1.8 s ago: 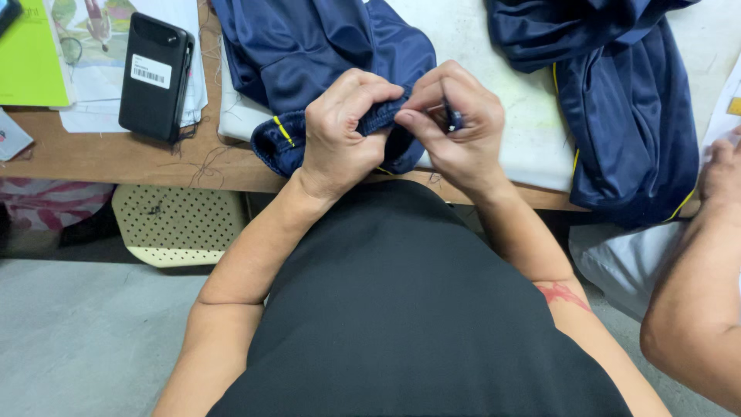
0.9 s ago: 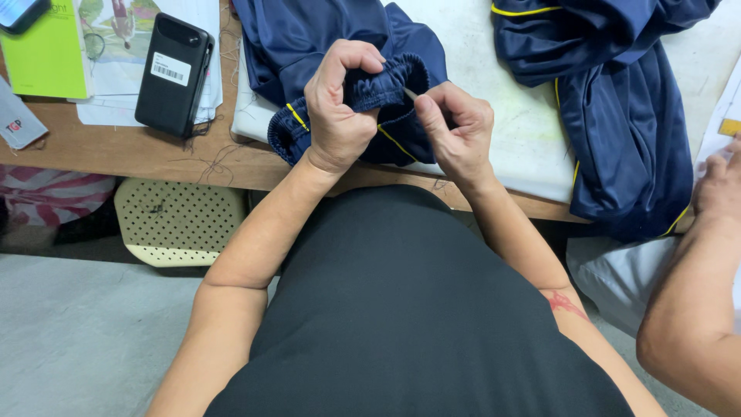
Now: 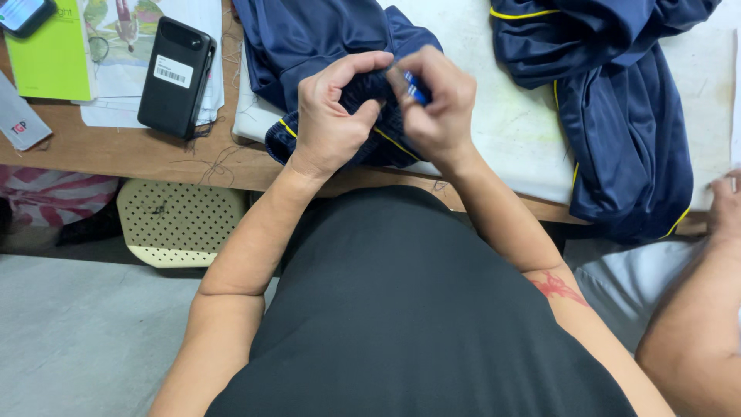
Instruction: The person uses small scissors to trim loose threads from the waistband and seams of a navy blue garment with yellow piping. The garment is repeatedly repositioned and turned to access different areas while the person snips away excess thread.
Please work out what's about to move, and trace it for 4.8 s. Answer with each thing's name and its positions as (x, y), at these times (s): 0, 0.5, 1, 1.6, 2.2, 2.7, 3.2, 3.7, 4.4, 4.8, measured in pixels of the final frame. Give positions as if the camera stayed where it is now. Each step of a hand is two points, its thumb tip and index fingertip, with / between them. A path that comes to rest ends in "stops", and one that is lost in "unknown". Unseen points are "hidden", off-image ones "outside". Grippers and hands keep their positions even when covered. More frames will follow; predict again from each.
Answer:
blue-handled thread snips: (413, 87) (443, 94) (448, 96) (440, 91) (439, 96) (437, 94) (397, 108) (440, 107) stops
left hand: (374, 99)/(384, 58) (388, 107)/(387, 52) (397, 109)/(399, 57) (391, 122)/(403, 62) (393, 116)/(401, 58) (397, 112)/(405, 59) (388, 111)/(393, 62) (385, 117)/(395, 65) (381, 122)/(402, 70) (381, 121)/(402, 68)
right hand: (393, 68)/(402, 73) (426, 89)/(439, 95) (424, 93)/(442, 96) (418, 98)/(440, 89) (417, 102)/(442, 97) (415, 98)/(444, 93) (398, 79)/(405, 87) (414, 113)/(443, 109) (407, 115)/(441, 115) (407, 117)/(444, 108)

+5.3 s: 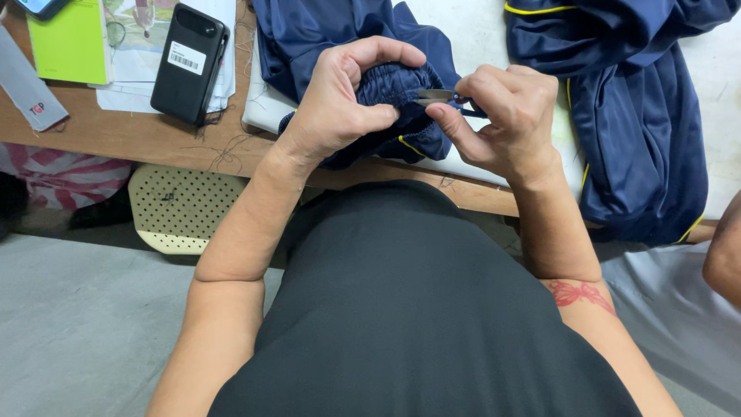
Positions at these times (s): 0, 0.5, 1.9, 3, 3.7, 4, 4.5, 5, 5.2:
blue-handled thread snips: (454, 100) (450, 99) (419, 103) (436, 91) (444, 89) (443, 94) (451, 74) (491, 57) (448, 98)
left hand: (394, 110)/(419, 60) (396, 104)/(421, 60) (400, 109)/(412, 60) (407, 88)/(412, 92) (416, 91)/(421, 92) (416, 96)/(421, 98) (417, 95)/(425, 95) (417, 94)/(422, 77) (412, 96)/(418, 76)
right hand: (428, 106)/(465, 105) (428, 104)/(465, 102) (403, 90)/(407, 79) (422, 82)/(427, 101) (434, 84)/(431, 97) (432, 87)/(435, 105) (463, 67)/(446, 93) (483, 55)/(462, 61) (441, 87)/(443, 110)

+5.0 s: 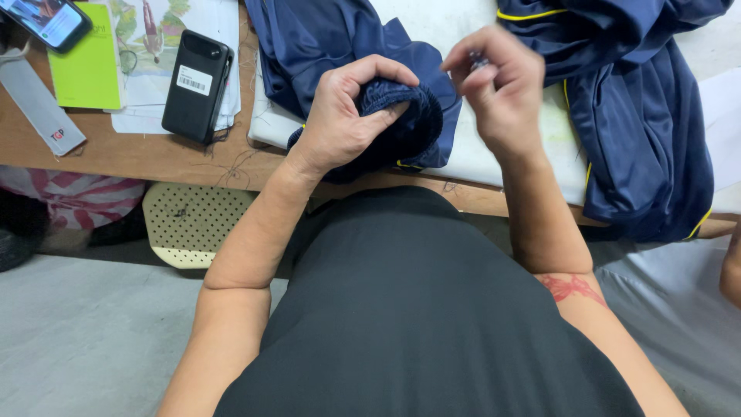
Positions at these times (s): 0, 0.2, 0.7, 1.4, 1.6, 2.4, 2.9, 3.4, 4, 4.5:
navy track pants with yellow piping: (357, 75) (353, 75) (355, 75) (354, 76) (354, 76) (361, 78) (375, 67) (373, 89) (379, 84) (360, 71)
blue-handled thread snips: (477, 64) (440, 106) (440, 106) (459, 91) (425, 104) (466, 63) (487, 42) (532, 86) (523, 99) (427, 77)
left hand: (409, 104)/(413, 87) (404, 105)/(408, 87) (404, 110)/(415, 96) (409, 110)/(420, 100) (411, 117)/(423, 101) (404, 102)/(416, 94) (319, 69)/(288, 31) (343, 121)/(324, 68) (337, 113)/(347, 82) (377, 113)/(385, 75)
right hand: (467, 63)/(451, 69) (432, 96)/(437, 117) (426, 88)/(446, 113) (434, 84)/(431, 91) (402, 99)/(413, 102) (437, 66)/(443, 77) (474, 46)/(459, 38) (526, 94)/(504, 85) (512, 111)/(498, 98) (418, 104)/(409, 53)

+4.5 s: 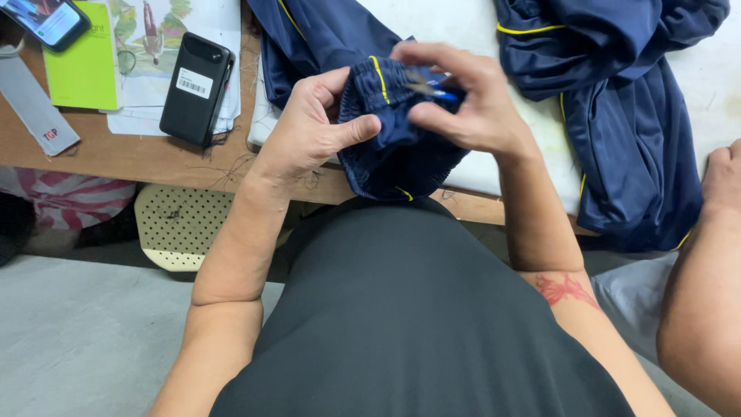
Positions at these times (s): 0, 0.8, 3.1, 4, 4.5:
navy track pants with yellow piping: (365, 81) (388, 74) (436, 53) (430, 76) (423, 78)
blue-handled thread snips: (431, 89) hidden hidden (526, 126) (489, 130)
left hand: (381, 123)/(389, 86) (344, 131)/(382, 75) (391, 170)/(399, 160) (381, 98)/(402, 95) (406, 129)/(405, 102)
right hand: (421, 116)/(415, 65) (487, 26)/(468, 26) unknown

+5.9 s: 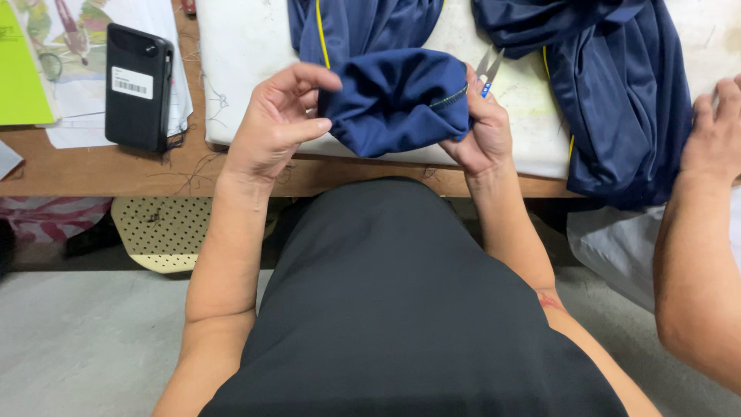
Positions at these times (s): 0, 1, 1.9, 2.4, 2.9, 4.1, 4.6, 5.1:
navy track pants with yellow piping: (376, 58) outside (384, 35) (391, 25) (395, 35) (336, 94) hidden hidden
blue-handled thread snips: (487, 81) (460, 47) (457, 84) (468, 77) outside (379, 170) (495, 103) outside
navy track pants with yellow piping: (593, 46) (593, 46) (593, 46) (593, 46) (593, 46) (593, 46) (593, 46) outside
left hand: (324, 119)/(330, 79) (354, 92)/(381, 78) (312, 79)/(334, 69) (319, 98)/(333, 93) outside (396, 4)/outside unknown
right hand: (469, 79)/(452, 73) (461, 4)/(431, 13) (435, 100)/(424, 91) (449, 96)/(445, 87) outside (372, 180)/(343, 145) (471, 85)/(457, 89) outside

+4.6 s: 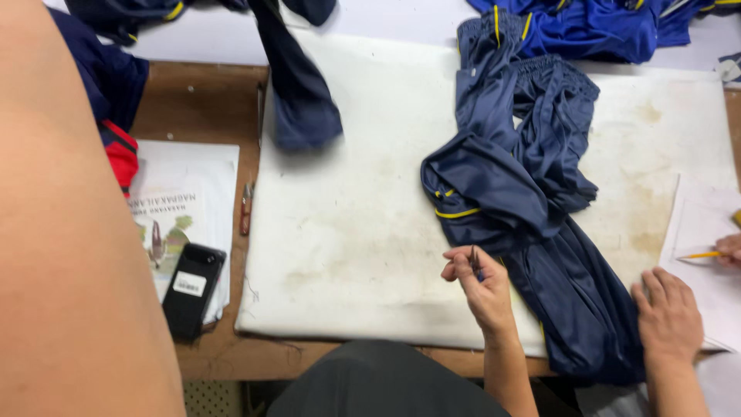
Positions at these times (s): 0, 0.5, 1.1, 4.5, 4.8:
blue-handled thread snips: (476, 266) (478, 164) (461, 173) (427, 211) (419, 225)
navy track pants with yellow piping: (527, 208) (514, 167) (469, 167) (359, 217) (352, 211)
right hand: (456, 255)/(446, 257) (458, 162)/(471, 155) (444, 164)/(455, 152) (418, 208)/(416, 202) (413, 228)/(410, 218)

